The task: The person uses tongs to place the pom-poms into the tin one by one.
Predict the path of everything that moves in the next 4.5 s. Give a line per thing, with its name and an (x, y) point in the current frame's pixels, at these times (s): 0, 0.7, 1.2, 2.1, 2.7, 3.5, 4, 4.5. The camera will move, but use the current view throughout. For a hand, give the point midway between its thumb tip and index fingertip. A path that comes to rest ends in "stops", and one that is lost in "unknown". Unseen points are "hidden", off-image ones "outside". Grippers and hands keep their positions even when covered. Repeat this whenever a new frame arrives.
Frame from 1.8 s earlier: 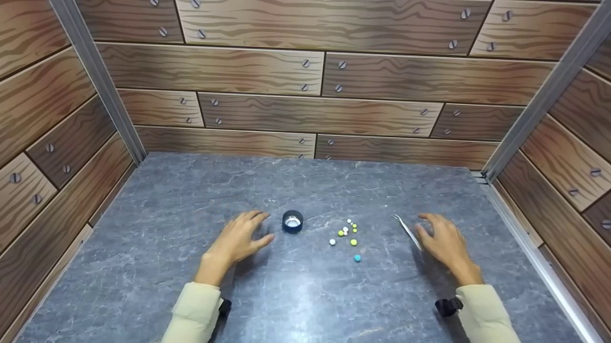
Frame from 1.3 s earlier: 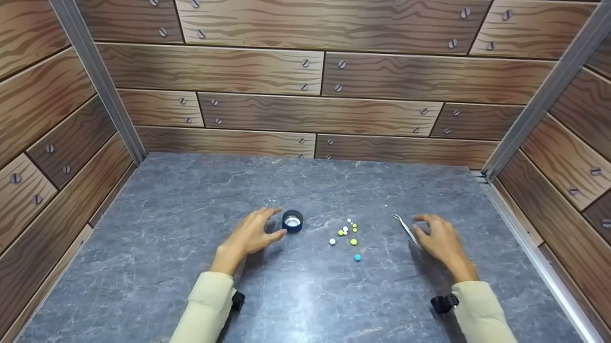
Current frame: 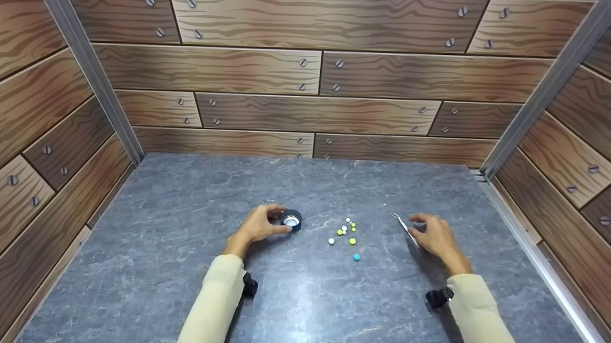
metal tweezers: (407, 230) (407, 229) (405, 227) (404, 227) (398, 227) (379, 226) (369, 229) (361, 232)
right hand: (415, 228) (416, 228) (412, 232) (414, 235) (408, 235) (388, 232) (379, 235) (374, 238)

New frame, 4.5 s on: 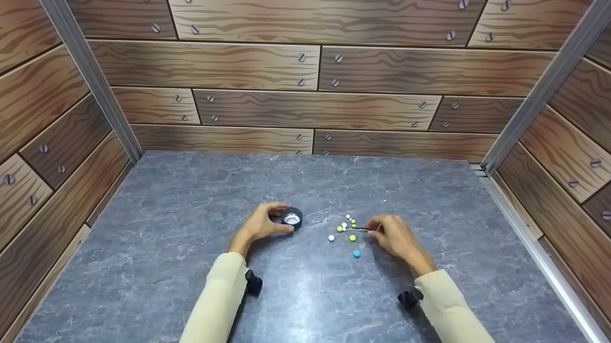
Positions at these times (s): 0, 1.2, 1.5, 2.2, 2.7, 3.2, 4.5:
metal tweezers: (361, 229) (351, 233) (351, 234) (349, 234) (349, 233) (348, 228) (326, 216)
white pom-pom: (331, 238) (331, 238) (331, 238) (329, 237) (329, 238) (327, 231) (307, 217)
right hand: (374, 234) (361, 237) (359, 238) (359, 237) (360, 236) (359, 232) (339, 220)

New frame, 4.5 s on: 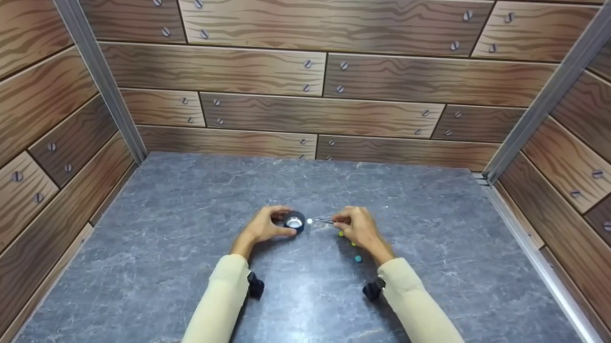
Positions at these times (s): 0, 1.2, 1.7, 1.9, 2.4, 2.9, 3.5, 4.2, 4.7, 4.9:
metal tweezers: (328, 221) (318, 220) (316, 221) (317, 219) (330, 216) (356, 221) (373, 234) stops
right hand: (341, 225) (331, 225) (330, 226) (332, 224) (336, 221) (359, 226) (375, 238) stops

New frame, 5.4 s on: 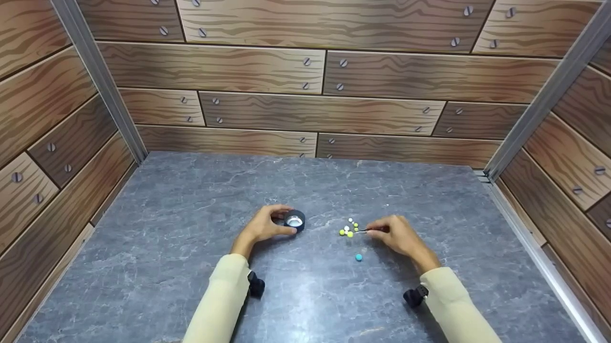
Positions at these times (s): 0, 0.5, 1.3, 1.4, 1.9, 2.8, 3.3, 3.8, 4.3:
metal tweezers: (369, 230) (364, 225) (351, 221) (349, 221) (342, 221) (332, 218) (326, 217) (318, 216) (315, 217)
yellow pom-pom: (350, 234) (345, 231) (332, 226) (330, 226) (323, 225) (314, 222) (308, 221) (301, 220) (298, 221)
right hand: (374, 234) (367, 230) (356, 226) (355, 225) (347, 225) (338, 222) (332, 221) (325, 220) (321, 220)

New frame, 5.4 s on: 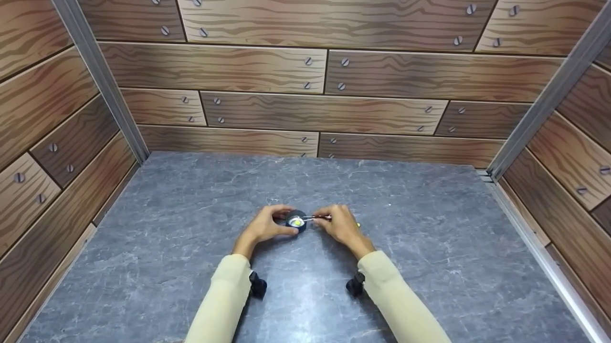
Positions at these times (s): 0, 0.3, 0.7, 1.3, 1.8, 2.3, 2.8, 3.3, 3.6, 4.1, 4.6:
metal tweezers: (316, 217) (316, 217) (317, 217) (318, 219) (324, 217) (331, 216) (345, 218) (359, 222) (364, 224) stops
right hand: (322, 221) (323, 221) (324, 221) (326, 222) (331, 220) (337, 220) (349, 222) (361, 226) (365, 228) (369, 231) (368, 233)

